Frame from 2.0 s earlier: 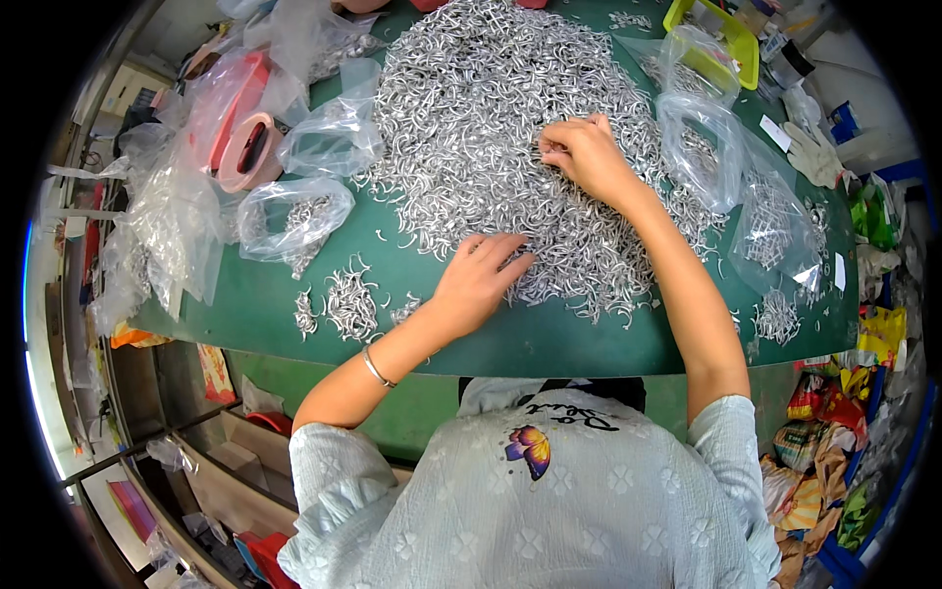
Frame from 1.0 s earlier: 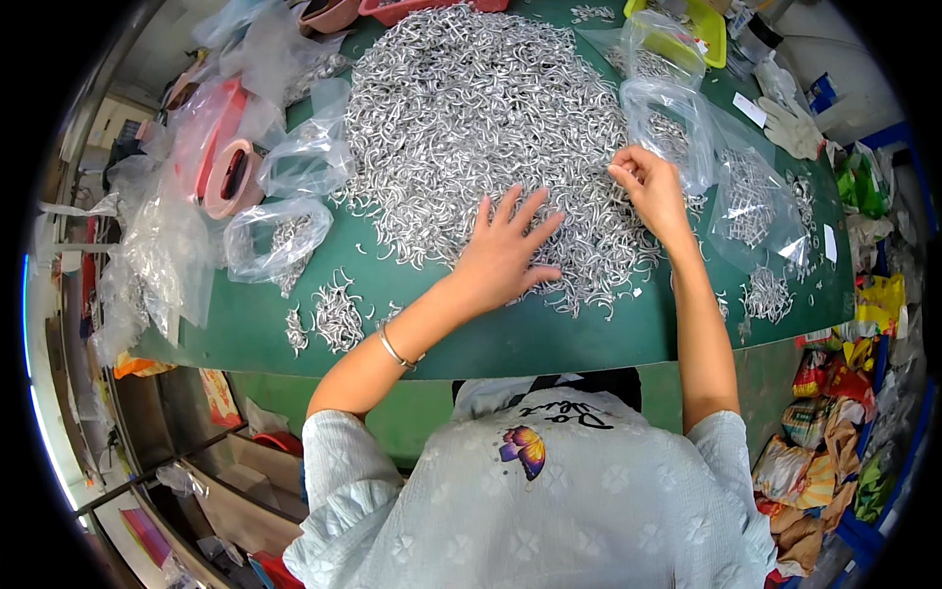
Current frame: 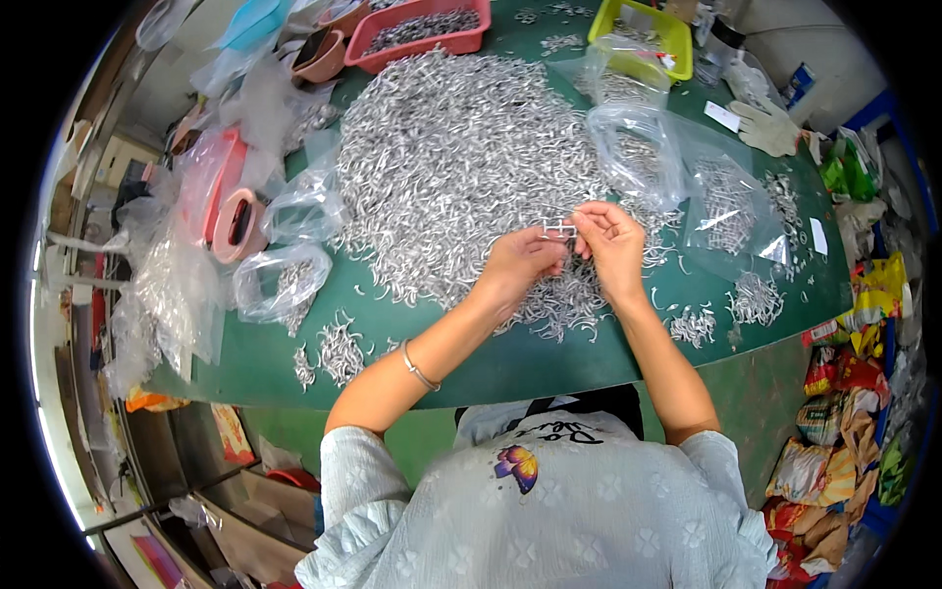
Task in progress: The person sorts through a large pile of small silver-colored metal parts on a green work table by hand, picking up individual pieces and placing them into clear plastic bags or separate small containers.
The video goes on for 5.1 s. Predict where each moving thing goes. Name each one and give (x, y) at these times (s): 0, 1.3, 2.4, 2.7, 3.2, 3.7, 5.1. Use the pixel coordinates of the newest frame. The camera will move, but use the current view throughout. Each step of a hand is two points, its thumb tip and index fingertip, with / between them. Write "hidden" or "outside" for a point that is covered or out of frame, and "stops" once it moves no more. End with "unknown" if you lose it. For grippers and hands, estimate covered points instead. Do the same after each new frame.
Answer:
handful of curved silver metal parts: hidden hidden (409, 81) (410, 84) (409, 90) (428, 111) hidden
left hand: (560, 248)/(565, 238) (463, 186)/(458, 149) (406, 85)/(381, 92) (415, 98)/(384, 92) (423, 110)/(398, 87) (440, 131)/(422, 94) (464, 195)/(445, 154)
right hand: (574, 214)/(572, 210) (632, 210)/(637, 178) (420, 61)/(433, 66) (423, 70)/(430, 74) (422, 77)/(430, 74) (430, 88)/(436, 92) (477, 204)/(469, 167)

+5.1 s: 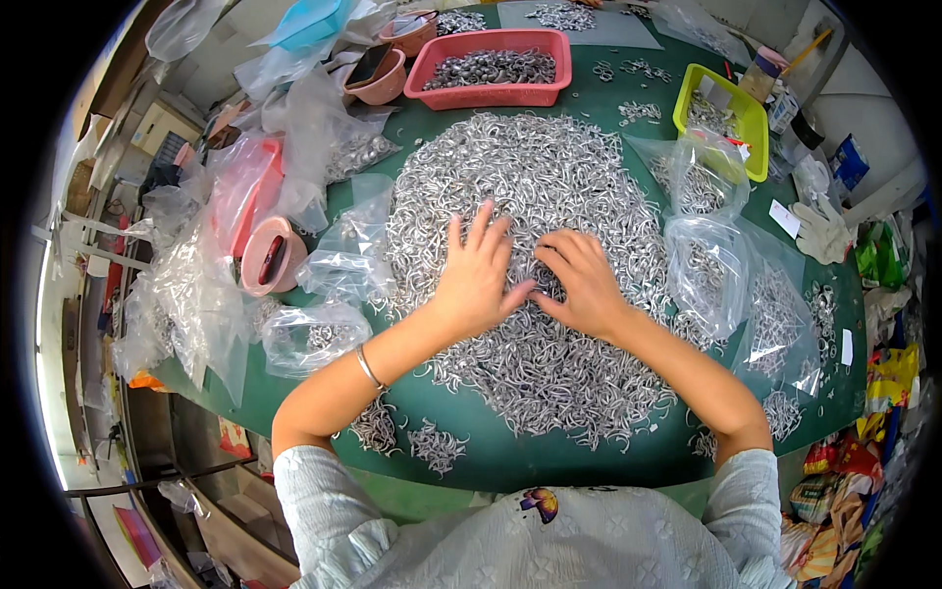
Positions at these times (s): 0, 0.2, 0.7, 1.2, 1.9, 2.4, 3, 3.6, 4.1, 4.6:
small knobbed silver metal piece: hidden hidden hidden hidden (504, 341) (513, 356) (603, 383) hidden hidden hidden
left hand: (526, 283)/(512, 234) (530, 316)/(527, 257) (529, 321)/(534, 268) (523, 380)/(552, 354) (494, 347)/(492, 315) (501, 363)/(500, 332) (569, 389)/(578, 364) (507, 362)/(514, 348) (468, 237)/(443, 172) (470, 233)/(450, 184)
right hand: (537, 295)/(536, 255) (553, 319)/(551, 294) (547, 313)/(538, 266) (568, 346)/(568, 326) (554, 338)/(553, 307) (582, 365)/(581, 341) (620, 391)/(609, 384) (816, 354)/(815, 352) (661, 325)/(661, 299) (558, 367)/(545, 307)

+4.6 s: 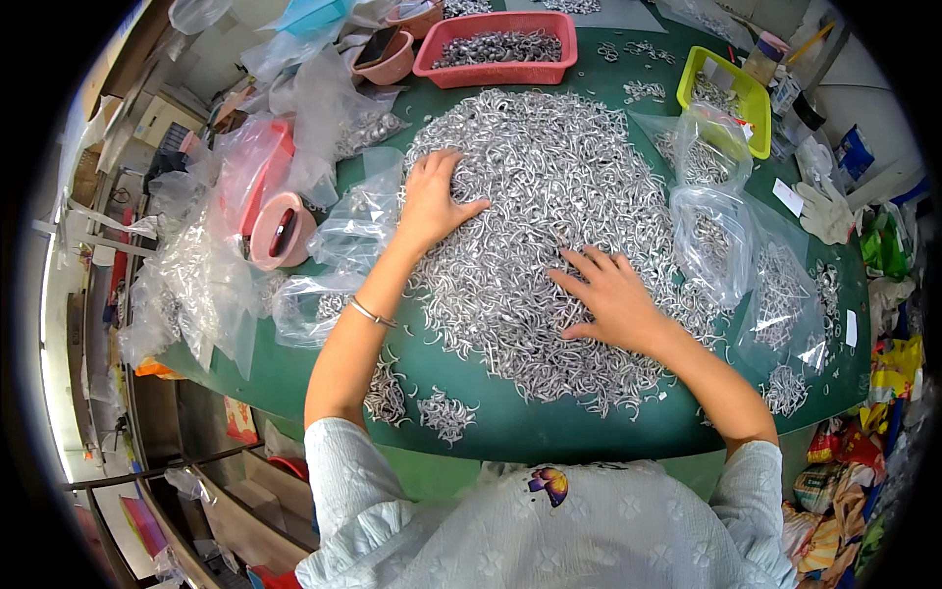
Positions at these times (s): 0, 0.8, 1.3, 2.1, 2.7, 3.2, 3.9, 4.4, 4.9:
small knobbed silver metal piece: hidden hidden hidden hidden (628, 322) (631, 329) (622, 326) (726, 329) (809, 337)
left hand: (480, 203)/(460, 155) (565, 339)/(575, 288) (574, 391)/(597, 357) (603, 374)/(613, 332) (579, 400)/(602, 384) (614, 364)/(612, 332) (605, 339)/(606, 326) (623, 337)/(629, 317) (570, 340)/(574, 332)
right hand: (568, 334)/(555, 274) (591, 333)/(593, 296) (612, 360)/(613, 335) (610, 252)/(611, 245) (641, 324)/(637, 314) (644, 328)/(637, 324) (645, 329)/(627, 326) (729, 336)/(722, 328) (813, 337)/(808, 344)

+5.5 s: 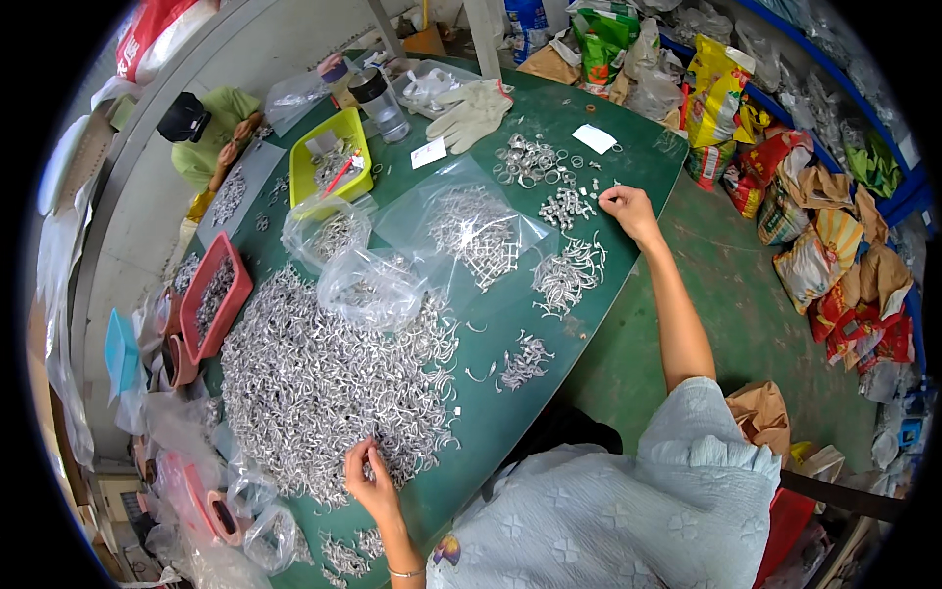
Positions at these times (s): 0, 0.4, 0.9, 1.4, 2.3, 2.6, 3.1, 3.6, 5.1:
cross-shaped silver metal piece: hidden hidden (569, 197) (580, 181) (571, 177) (568, 183) (577, 191) (577, 191) hidden
left hand: (370, 449)/(369, 441) (375, 450)/(375, 442) (370, 450)/(372, 444) (365, 448)/(367, 441) (370, 447)/(371, 440) (370, 445)/(370, 437) (372, 442)/(373, 434) (372, 440)/(374, 432) (416, 480)/(391, 470)
right hand: (599, 203)/(600, 199) (573, 204)/(577, 195) (576, 194)/(576, 192) (589, 175)/(593, 187) (579, 172)/(579, 189) (567, 176)/(573, 190) (599, 214)/(600, 207) (590, 210)/(595, 209) (424, 450)/(385, 431)

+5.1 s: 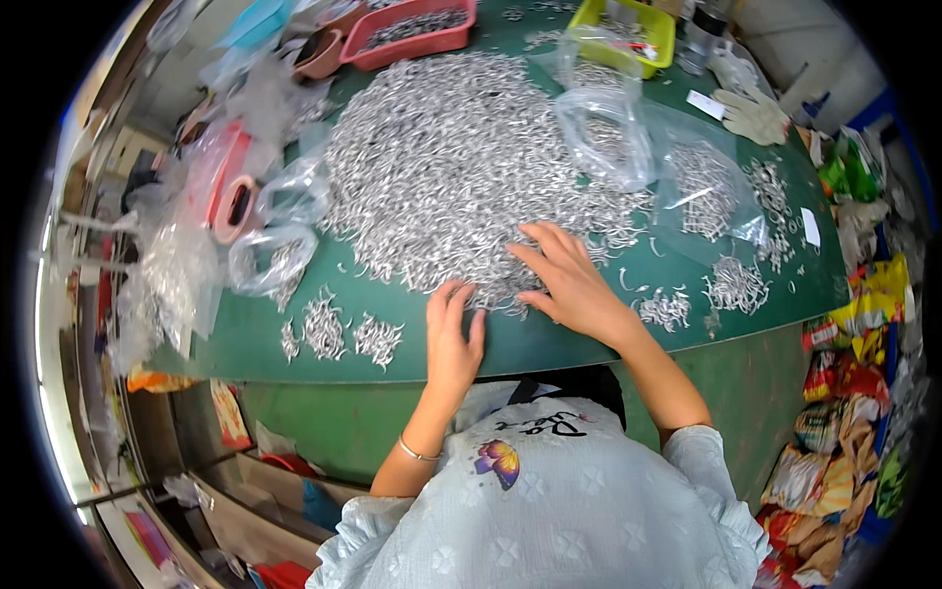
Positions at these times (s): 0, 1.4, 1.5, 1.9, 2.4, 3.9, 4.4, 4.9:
small silver metal piece: hidden hidden (583, 223) (588, 233) (585, 243) hidden hidden hidden
left hand: (480, 315)/(471, 286) (495, 330)/(496, 302) (495, 332)/(496, 301) (495, 336)/(493, 304) (490, 333)/(489, 305) (489, 330)/(482, 285) (506, 329)/(494, 287) (495, 343)/(488, 308)
right hand: (524, 295)/(515, 248) (591, 231)/(582, 216) (590, 227)/(586, 215) (589, 223)/(592, 227) (587, 242)/(590, 231) (751, 237)/(765, 215) (770, 264)/(778, 251) (532, 323)/(519, 292)

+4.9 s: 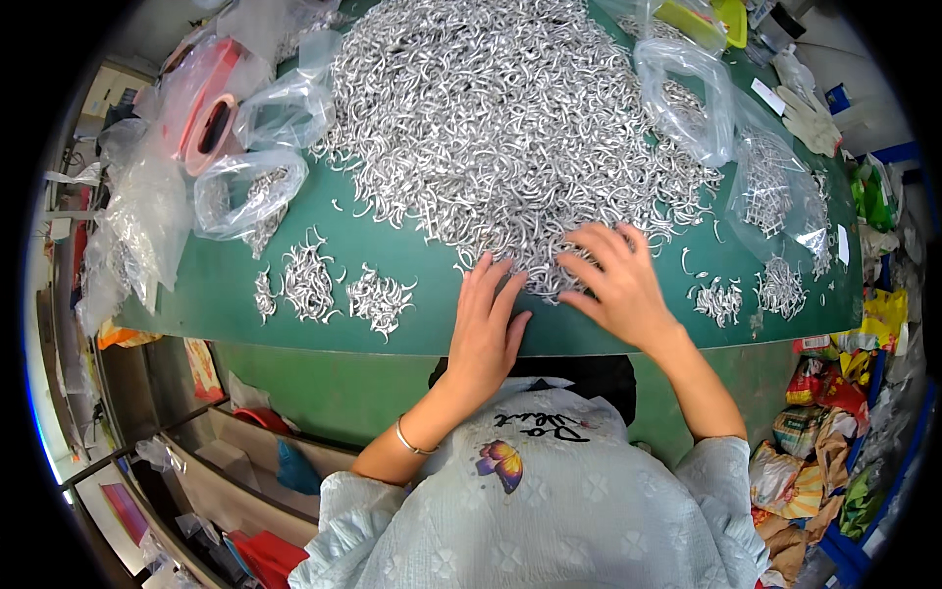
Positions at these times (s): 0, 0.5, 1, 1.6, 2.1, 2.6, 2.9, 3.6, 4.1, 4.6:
branched silver metal piece: hidden hidden hidden hidden (568, 246) (579, 228) (547, 213) (505, 168) (575, 198) (575, 210)
left hand: (523, 316)/(523, 274) (504, 305)/(499, 272) (510, 308)/(506, 274) (515, 308)/(512, 277) (514, 309)/(510, 276) (511, 307)/(507, 276) (505, 292)/(499, 259) (500, 289)/(489, 257) (451, 242)/(442, 219) (439, 219)/(429, 211)
right hand: (569, 296)/(564, 259) (611, 238)/(615, 202) (560, 265)/(569, 249) (571, 257)/(569, 237) (579, 249)/(577, 236) (593, 217)/(591, 210) (552, 191)/(544, 180) (535, 181)/(533, 175) (575, 176)/(565, 190) (542, 172)/(538, 169)

